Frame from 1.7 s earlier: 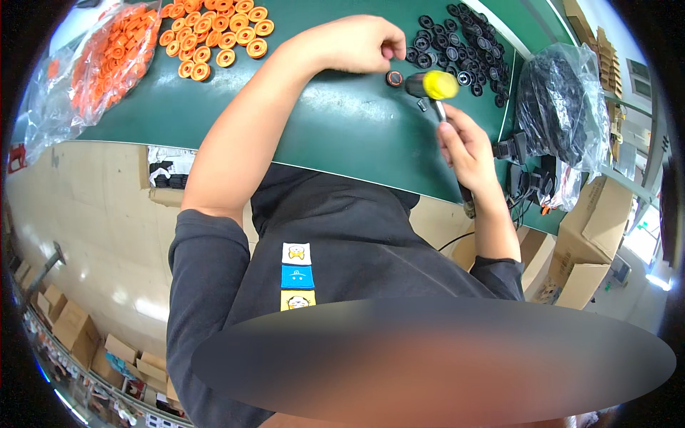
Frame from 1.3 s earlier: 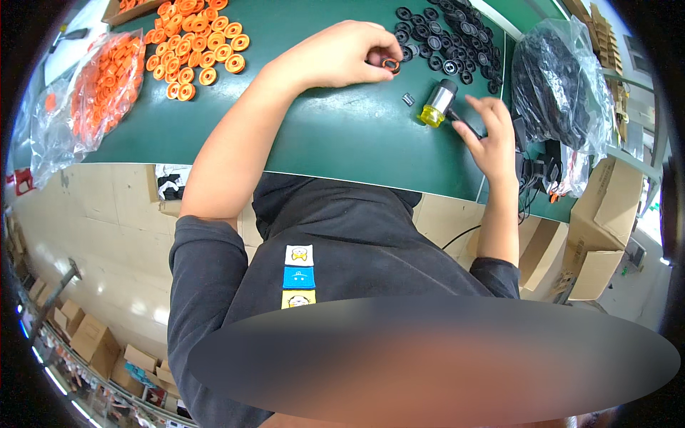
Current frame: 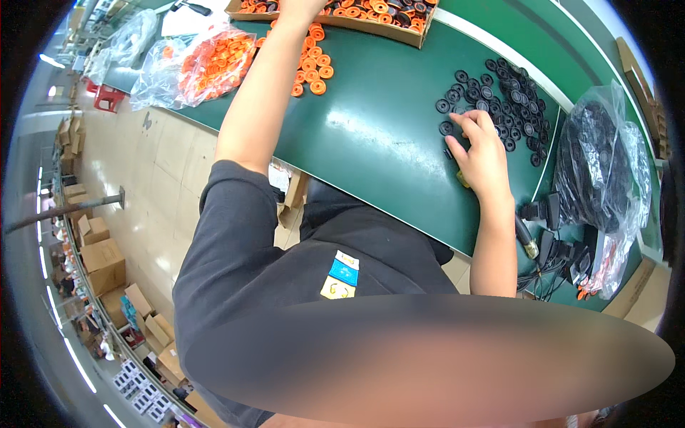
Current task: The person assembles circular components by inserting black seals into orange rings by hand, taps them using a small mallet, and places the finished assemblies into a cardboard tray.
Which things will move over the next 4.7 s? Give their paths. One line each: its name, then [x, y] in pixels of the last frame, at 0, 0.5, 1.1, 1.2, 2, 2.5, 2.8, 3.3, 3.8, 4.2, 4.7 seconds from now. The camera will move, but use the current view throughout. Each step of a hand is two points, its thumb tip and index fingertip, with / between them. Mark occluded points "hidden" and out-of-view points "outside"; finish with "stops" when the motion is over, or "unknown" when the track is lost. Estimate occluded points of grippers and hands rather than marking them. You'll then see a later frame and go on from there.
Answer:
orange ring: hidden hidden [395, 93] [400, 95] [452, 121] [455, 125] [454, 124] [452, 129] stops
black round seal: hidden hidden hidden hidden [472, 123] [466, 129] [463, 130] [458, 131] stops
left hand: outside [349, 88]/[346, 74] [390, 103]/[399, 75] [402, 100]/[412, 78] [446, 124]/[460, 112] [449, 127]/[459, 115] [450, 127]/[461, 116] [447, 132]/[460, 121] stops
right hand: [451, 140]/[455, 117] [448, 138]/[441, 118] [467, 133]/[465, 117] [469, 137]/[472, 118] [471, 132]/[471, 121] [458, 138]/[466, 119] [458, 140]/[464, 118] [455, 140]/[462, 121] stops

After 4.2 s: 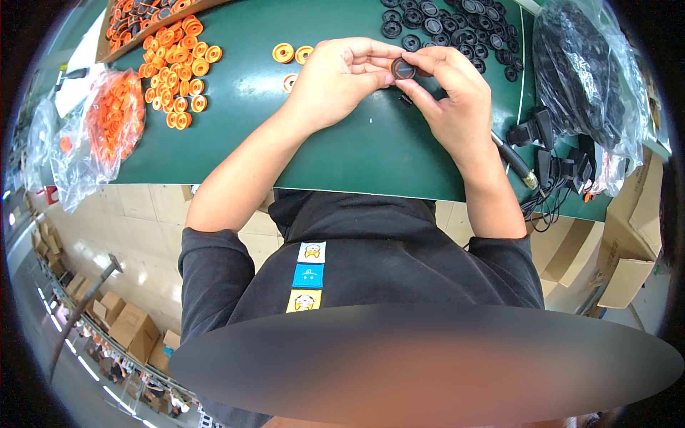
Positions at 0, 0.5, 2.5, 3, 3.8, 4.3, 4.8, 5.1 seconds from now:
small mallet with yellow and black head: [511, 157] [511, 157] [447, 119] [416, 84] [413, 93] [414, 78] [457, 115] [436, 129]
orange ring: [401, 68] [402, 70] [382, 82] [382, 82] [382, 82] [382, 82] [357, 16] hidden
black round seal: [404, 68] [404, 70] [382, 80] [382, 80] [382, 80] [382, 80] [359, 14] hidden
left hand: [390, 77]/[402, 54] [392, 78]/[401, 55] [373, 49]/[375, 44] [359, 32]/[355, 37] [338, 19]/[336, 22] [370, 56]/[375, 34] [361, 21]/[360, 10] outside
right hand: [403, 84]/[409, 59] [403, 85]/[410, 58] [459, 137]/[456, 124] [437, 109]/[429, 96] [431, 116]/[428, 101] [427, 97]/[422, 87] [474, 129]/[482, 105] [418, 86]/[417, 58]

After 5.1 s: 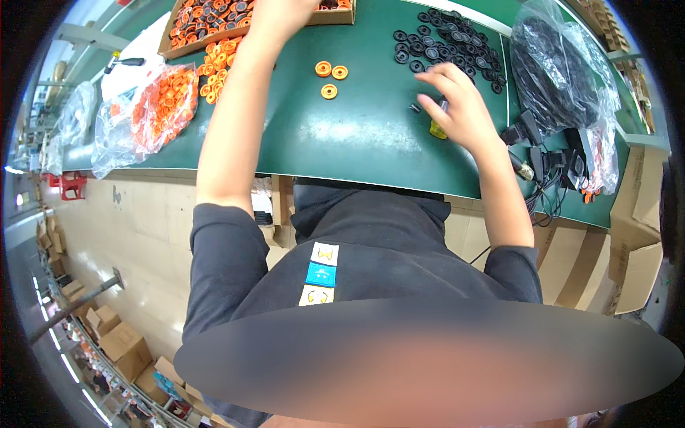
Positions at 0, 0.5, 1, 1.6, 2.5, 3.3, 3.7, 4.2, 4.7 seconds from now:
orange ring: [339, 73] [369, 66] [398, 61] [402, 61] stops
left hand: outside [361, 64]/[366, 62] [391, 64]/[399, 57] [397, 64]/[405, 53] [396, 68]/[404, 56] [395, 68]/[404, 55] [397, 66]/[404, 54] [402, 65]/[398, 53] [401, 63]/[397, 55]
right hand: [423, 99]/[421, 77] [407, 72]/[398, 59] [410, 67]/[412, 46] [408, 73]/[411, 52] [407, 76]/[409, 56] [404, 76]/[408, 57] [406, 76]/[409, 58] [407, 68]/[404, 57] [411, 66]/[407, 60]

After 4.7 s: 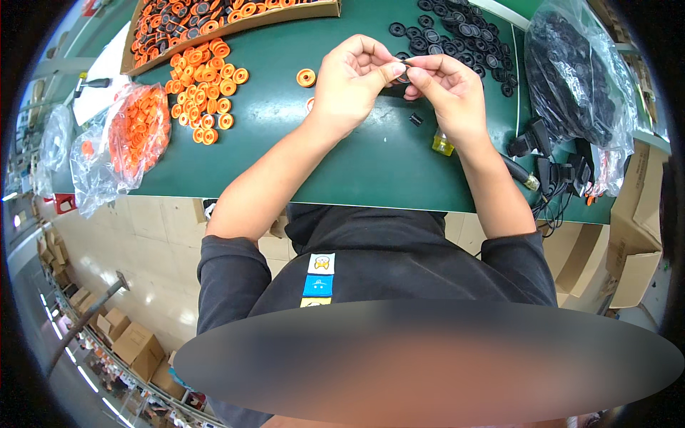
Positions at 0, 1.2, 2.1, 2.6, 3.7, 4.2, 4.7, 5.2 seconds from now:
small mallet with yellow and black head: [444, 141] [435, 108] [410, 93] [423, 96] [452, 128] [439, 133] stops
orange ring: [406, 65] [396, 92] [396, 92] [396, 92] [404, 73] [415, 79] [417, 89] [414, 91]
black round seal: [406, 67] [396, 91] [396, 91] [396, 91] [404, 73] [415, 79] [417, 86] [414, 86]
left hand: [398, 67]/[393, 56] [385, 68]/[389, 61] [369, 39]/[373, 40] unknown
right hand: [411, 71]/[406, 61] [453, 130]/[444, 118] [432, 111]/[427, 95] [441, 118]/[437, 104] [463, 129]/[465, 104] [419, 92]/[420, 69] [420, 98]/[425, 81] [410, 103]/[417, 88]

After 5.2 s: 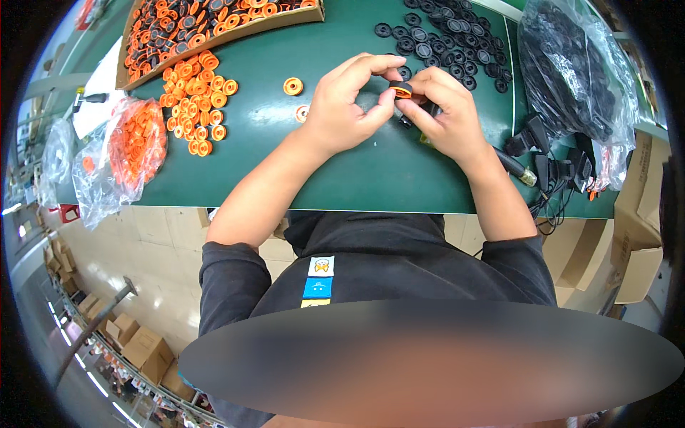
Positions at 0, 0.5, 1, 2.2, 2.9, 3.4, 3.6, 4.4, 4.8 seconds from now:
orange ring: [401, 93] [373, 57] hidden hidden hidden hidden hidden hidden hidden
black round seal: [401, 88] [376, 55] hidden hidden hidden hidden hidden hidden hidden
orange ring: hidden hidden hidden hidden [369, 62] [388, 72] [387, 70] [398, 80] [399, 81]
left hand: [388, 90]/[403, 68] [373, 62]/[381, 58] outside [357, 60]/[364, 49] [371, 68]/[378, 53] [391, 84]/[393, 61] [387, 82]/[390, 61] [394, 91]/[402, 68] [392, 89]/[401, 68]
right hand: [399, 105]/[405, 89] [407, 102]/[415, 98] [398, 110]/[401, 106] [400, 91]/[394, 71] [409, 97]/[412, 80] [416, 87]/[415, 78] [413, 90]/[417, 80] [410, 93]/[408, 68] [407, 96]/[408, 71]

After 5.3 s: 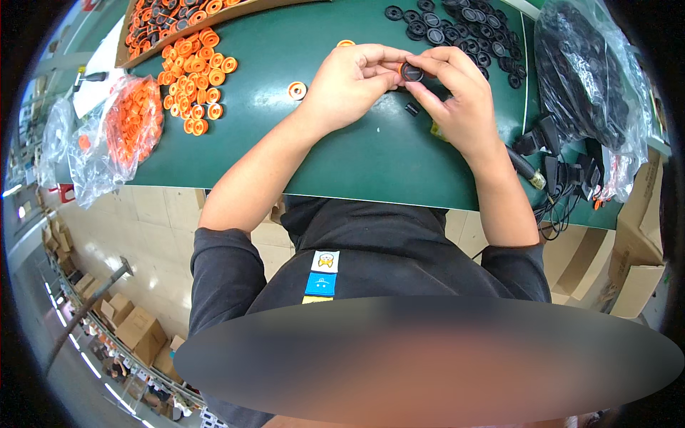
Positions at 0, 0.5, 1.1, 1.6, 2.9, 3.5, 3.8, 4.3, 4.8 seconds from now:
small mallet with yellow and black head: [439, 128] [439, 128] [439, 128] [439, 128] [439, 128] [414, 109] [407, 94] [408, 86] [408, 96]
orange ring: [407, 71] [410, 74] [408, 63] [414, 66] hidden [386, 92] stops
black round seal: [412, 72] [412, 74] [408, 67] [414, 69] hidden [386, 90] stops
left hand: [398, 79]/[410, 60] [397, 81]/[407, 60] [400, 70]/[404, 53] [404, 73]/[410, 58] [393, 87]/[396, 81] [381, 59]/[386, 54] [371, 48]/[375, 43] [369, 46]/[375, 40] [357, 41]/[360, 45]
right hand: [412, 85]/[412, 59] [412, 87]/[412, 61] [414, 78]/[414, 53] [414, 77]/[414, 64] [480, 88]/[486, 84] [440, 126]/[437, 118] [439, 110]/[431, 96] [438, 105]/[433, 93] [440, 109]/[437, 106]

